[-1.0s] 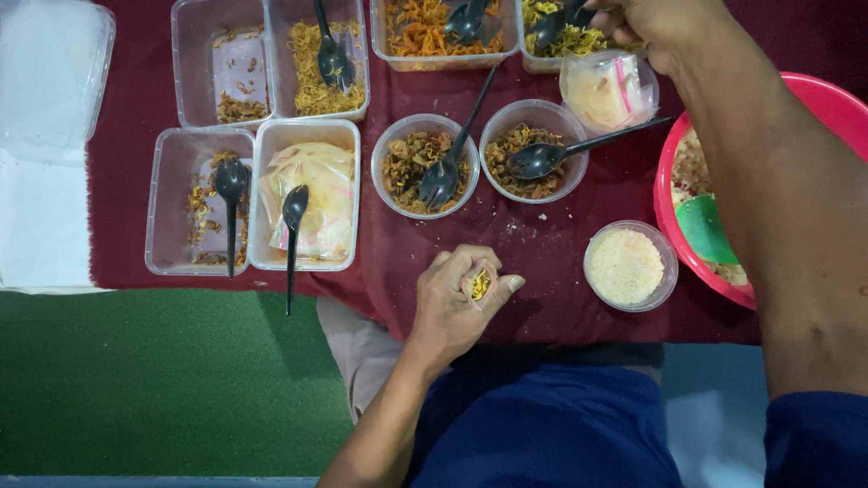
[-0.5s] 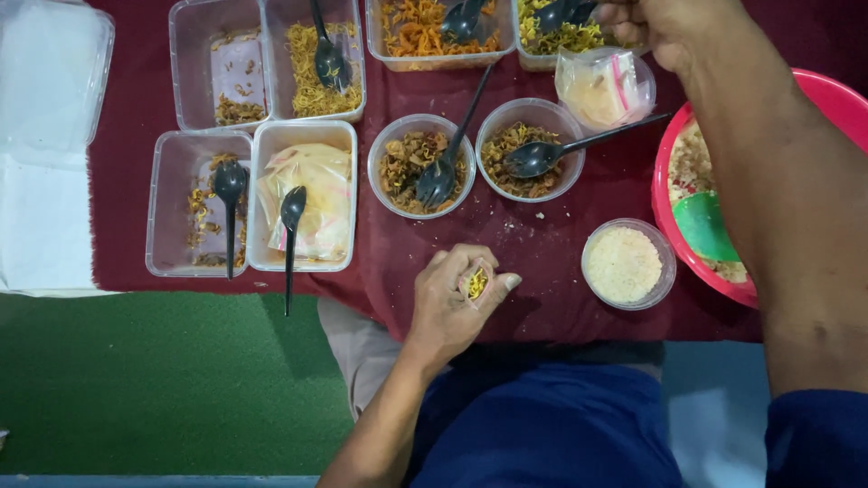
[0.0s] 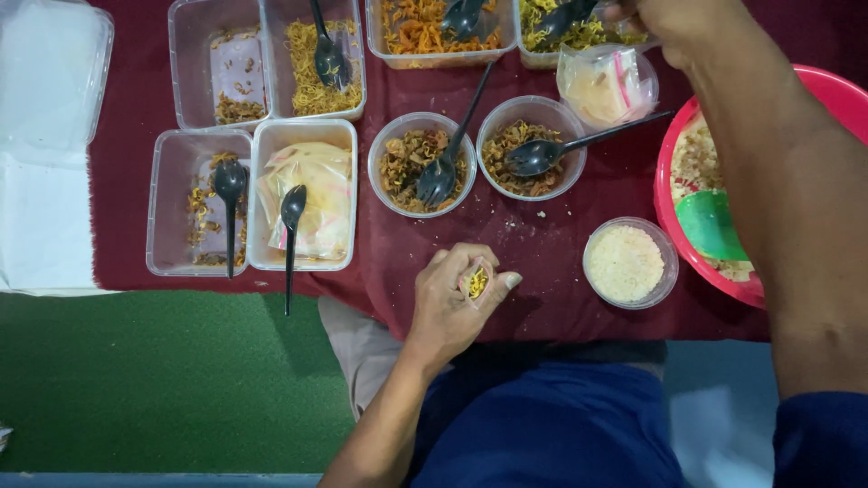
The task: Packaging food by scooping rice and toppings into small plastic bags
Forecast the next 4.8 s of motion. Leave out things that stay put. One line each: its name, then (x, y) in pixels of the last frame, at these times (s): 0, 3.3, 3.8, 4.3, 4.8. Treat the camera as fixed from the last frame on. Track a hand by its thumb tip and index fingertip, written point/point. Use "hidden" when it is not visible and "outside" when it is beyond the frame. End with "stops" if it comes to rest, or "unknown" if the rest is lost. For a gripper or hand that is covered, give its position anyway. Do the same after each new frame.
black plastic spoon: (575, 11) (630, 8) (601, 98) (533, 217) (510, 224)
left hand: (515, 276)/(493, 271) (509, 276)/(485, 279) (505, 275)/(481, 277) (496, 283)/(481, 272) (510, 279)/(483, 269)
right hand: outside outside (653, 37)/(647, 43) (543, 190)/(530, 185) (519, 201)/(512, 201)

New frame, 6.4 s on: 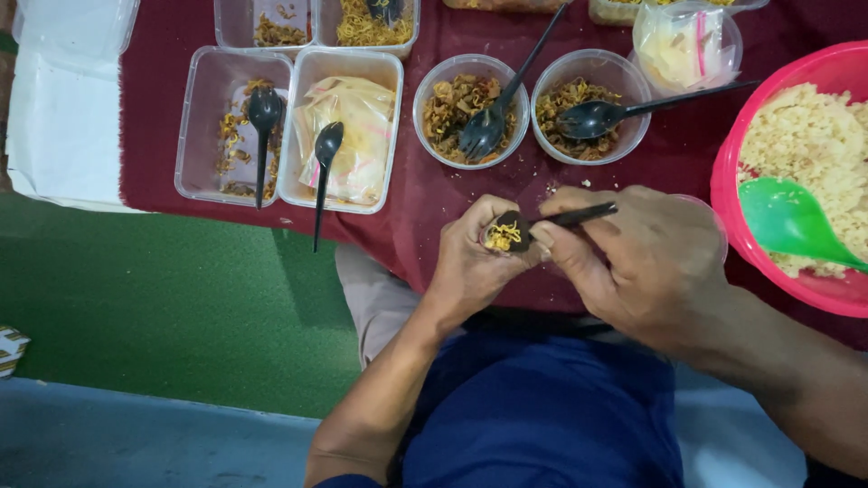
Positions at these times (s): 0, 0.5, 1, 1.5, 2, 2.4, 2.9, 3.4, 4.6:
black plastic spoon: (545, 222) (543, 225) (541, 232) (545, 234) (543, 236) (539, 236) (535, 229) (546, 226) (571, 235)
right hand: (542, 229)/(552, 214) (541, 229)/(547, 205) (535, 237)/(538, 230) (540, 238)/(546, 233) (537, 242)/(542, 246) (531, 241)/(536, 236) (526, 236)/(528, 222) (541, 228)/(545, 210) (561, 238)/(563, 224)

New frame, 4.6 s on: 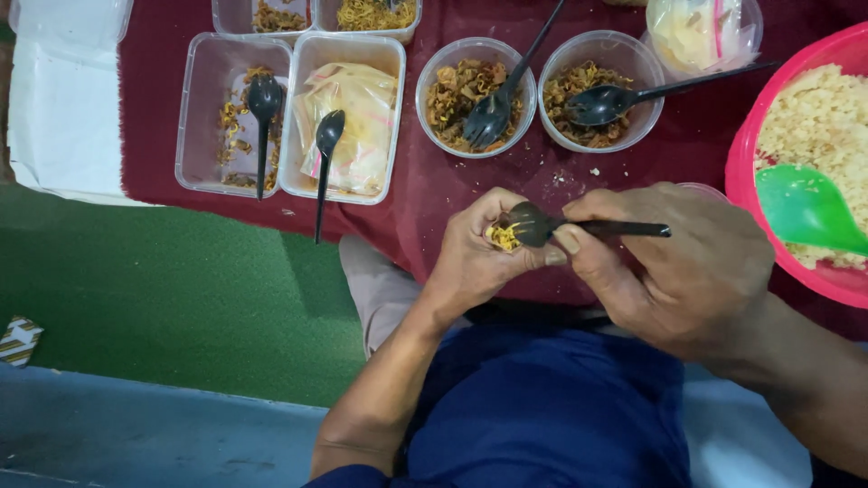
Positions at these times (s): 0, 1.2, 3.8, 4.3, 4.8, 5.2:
left hand: (560, 256)/(533, 226) (560, 259)/(533, 226) (567, 249)/(549, 214) (565, 250)/(545, 213) (561, 243)/(543, 208) (560, 244)/(541, 200)

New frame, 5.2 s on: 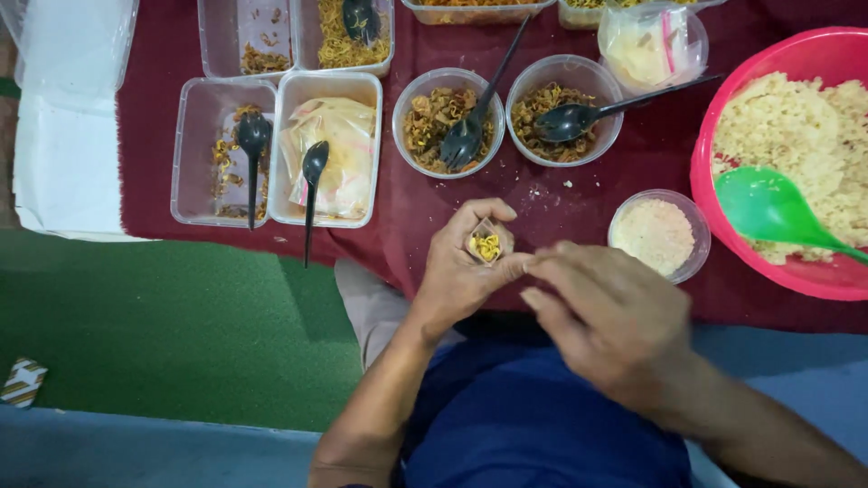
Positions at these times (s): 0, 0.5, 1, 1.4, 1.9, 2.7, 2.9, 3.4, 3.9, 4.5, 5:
small clear zip bag of yellow noodles: (486, 244) (488, 243) (521, 241) (537, 255) (541, 253) (549, 247) (547, 247) (555, 249) (558, 260) (561, 262) (547, 265)
left hand: (532, 259)/(512, 219) (510, 254)/(510, 215) (546, 284)/(520, 191) (525, 245)/(531, 222) (529, 247)/(532, 235) (534, 255)/(536, 234) (532, 251)/(515, 193) (536, 251)/(540, 227) (542, 250)/(547, 237) (545, 253)/(551, 251) (529, 244)/(535, 242)
right hand: (526, 289)/(530, 267) (495, 266)/(493, 252) (546, 241)/(543, 241) (560, 249)/(564, 250) (579, 269)/(554, 250) (571, 256)/(559, 246) (573, 257)/(558, 246) (580, 264)/(563, 247) (581, 269)/(563, 250) (575, 258)/(557, 247) (576, 273)/(557, 250)

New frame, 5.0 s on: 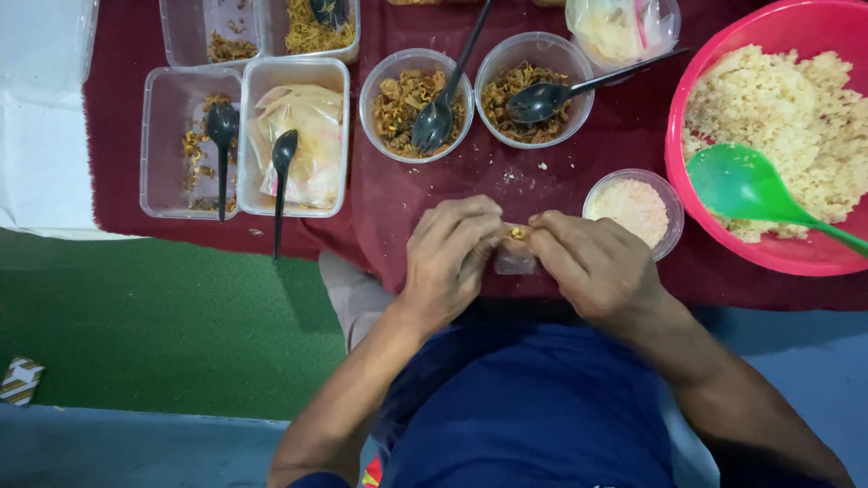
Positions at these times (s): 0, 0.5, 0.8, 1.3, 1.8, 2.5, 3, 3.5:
left hand: (498, 227)/(504, 225) (496, 226)/(497, 227) (504, 230)/(505, 233) (508, 229)/(509, 234) (523, 258)/(509, 222) (535, 262)/(528, 238) (529, 246)/(515, 208) (504, 227)/(480, 176)
right hand: (542, 255)/(525, 232) (515, 240)/(509, 223) (516, 243)/(515, 224) (523, 247)/(523, 226) (536, 255)/(534, 245) (535, 247)/(543, 206) (527, 257)/(545, 214) (546, 267)/(561, 226)

